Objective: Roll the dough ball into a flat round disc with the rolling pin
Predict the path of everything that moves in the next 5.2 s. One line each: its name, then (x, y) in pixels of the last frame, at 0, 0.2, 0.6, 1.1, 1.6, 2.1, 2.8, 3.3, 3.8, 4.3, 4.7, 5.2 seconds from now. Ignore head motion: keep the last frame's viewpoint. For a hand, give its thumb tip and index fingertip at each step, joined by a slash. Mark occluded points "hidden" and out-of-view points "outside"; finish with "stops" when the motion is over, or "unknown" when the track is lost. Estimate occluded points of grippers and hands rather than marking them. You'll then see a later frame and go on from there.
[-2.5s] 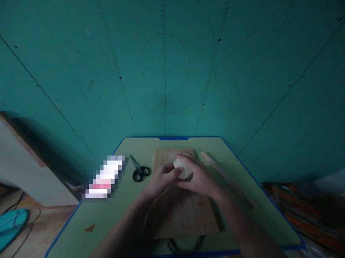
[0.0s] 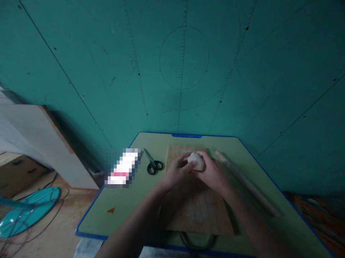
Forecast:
pale dough ball: (196, 162) (197, 165) (199, 168) (195, 167) (190, 166) (202, 160) (201, 163) (202, 165) (203, 162) (207, 158) (204, 160) (200, 163)
left hand: (197, 162)/(197, 156) (199, 165)/(197, 159) (200, 168)/(194, 161) (192, 163)/(191, 160) (189, 159)/(189, 160) (194, 158)/(201, 165) (193, 158)/(197, 163) (192, 161)/(190, 164) (191, 156)/(188, 161) (136, 248)/outside outside outside
right hand: (191, 167)/(193, 154) (191, 170)/(190, 151) (192, 172)/(190, 159) (187, 169)/(187, 157) (185, 167)/(188, 162) (196, 160)/(196, 153) (193, 167)/(194, 153) (193, 168)/(196, 153) (195, 164)/(198, 152) (195, 159)/(203, 153) (193, 163)/(200, 154) (189, 166)/(198, 158)

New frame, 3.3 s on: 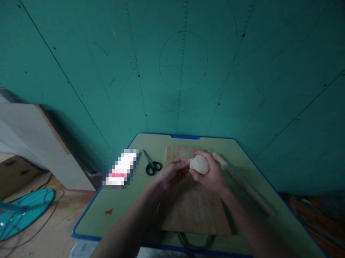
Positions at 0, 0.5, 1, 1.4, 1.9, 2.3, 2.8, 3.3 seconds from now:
pale dough ball: (200, 165) (201, 162) (205, 158) (203, 160) (198, 163) (190, 170) (195, 179) (191, 178)
left hand: (191, 162)/(188, 164) (190, 157)/(186, 162) (135, 247)/outside outside outside unknown
right hand: (192, 169)/(194, 154) (193, 165)/(196, 153) (193, 159)/(201, 153) (191, 163)/(198, 155) (188, 166)/(196, 159) (182, 177)/(185, 165) (196, 166)/(185, 180) (238, 199)/(223, 200)

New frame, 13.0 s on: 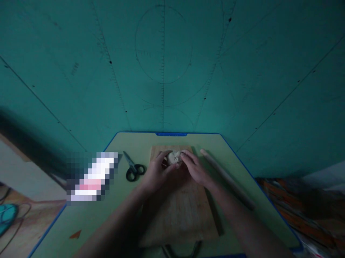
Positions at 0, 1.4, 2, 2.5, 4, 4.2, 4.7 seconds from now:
pale dough ball: (174, 158) (174, 169) (178, 173) (179, 171) (176, 173) stops
wooden rolling pin: (226, 178) (221, 170) (224, 132) (180, 138) (172, 168) (173, 167) (173, 178)
left hand: (178, 164)/(174, 153) (175, 164)/(176, 157) (177, 172)/(179, 164) (182, 183)/(177, 168) (162, 160)/(159, 168) (161, 162)/(157, 168) (161, 172)/(157, 179)
right hand: (180, 154)/(176, 157) (208, 160)/(212, 160) (218, 108)/(226, 122) (178, 117)/(189, 131) (189, 153)/(188, 156) (189, 156)/(188, 158) (189, 165)/(190, 168)

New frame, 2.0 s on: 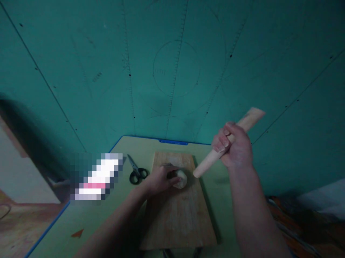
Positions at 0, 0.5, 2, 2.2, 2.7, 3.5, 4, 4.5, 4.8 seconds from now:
wooden rolling pin: (229, 143) (199, 144) (177, 173) (178, 173) (178, 182) (178, 172) (177, 183) (179, 179) (179, 169)
left hand: (179, 179)/(180, 171) (183, 190)/(178, 175) (165, 165)/(161, 173) (164, 168)/(159, 174) (164, 177)/(159, 184) (165, 164)/(162, 167) (165, 179)/(163, 168) (168, 174)/(165, 172) (168, 159)/(165, 160)
right hand: (222, 124)/(228, 135) (188, 128)/(196, 140) (191, 161)/(190, 164) (190, 164)/(189, 166) (191, 173)/(191, 176) (188, 163)/(188, 162) (186, 176)/(187, 175) (193, 161)/(192, 166) (190, 158)/(189, 159)

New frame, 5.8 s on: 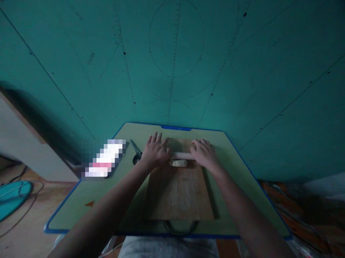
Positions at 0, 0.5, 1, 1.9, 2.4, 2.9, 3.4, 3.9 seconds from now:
wooden rolling pin: (178, 156) (179, 168) (176, 162) (175, 153) (176, 156) (175, 159) (177, 161) (174, 162)
left hand: (168, 148)/(167, 138) (171, 166)/(168, 154) (164, 165)/(164, 163) (165, 145)/(160, 150) (166, 150)/(158, 157) (167, 152)/(162, 156) (172, 166)/(171, 158) (166, 163)/(168, 155)
right hand: (192, 147)/(191, 145) (193, 161)/(193, 161) (194, 148)/(195, 156) (189, 143)/(188, 147) (190, 149)/(192, 156) (189, 153)/(190, 158) (182, 156)/(185, 162) (207, 143)/(202, 137)

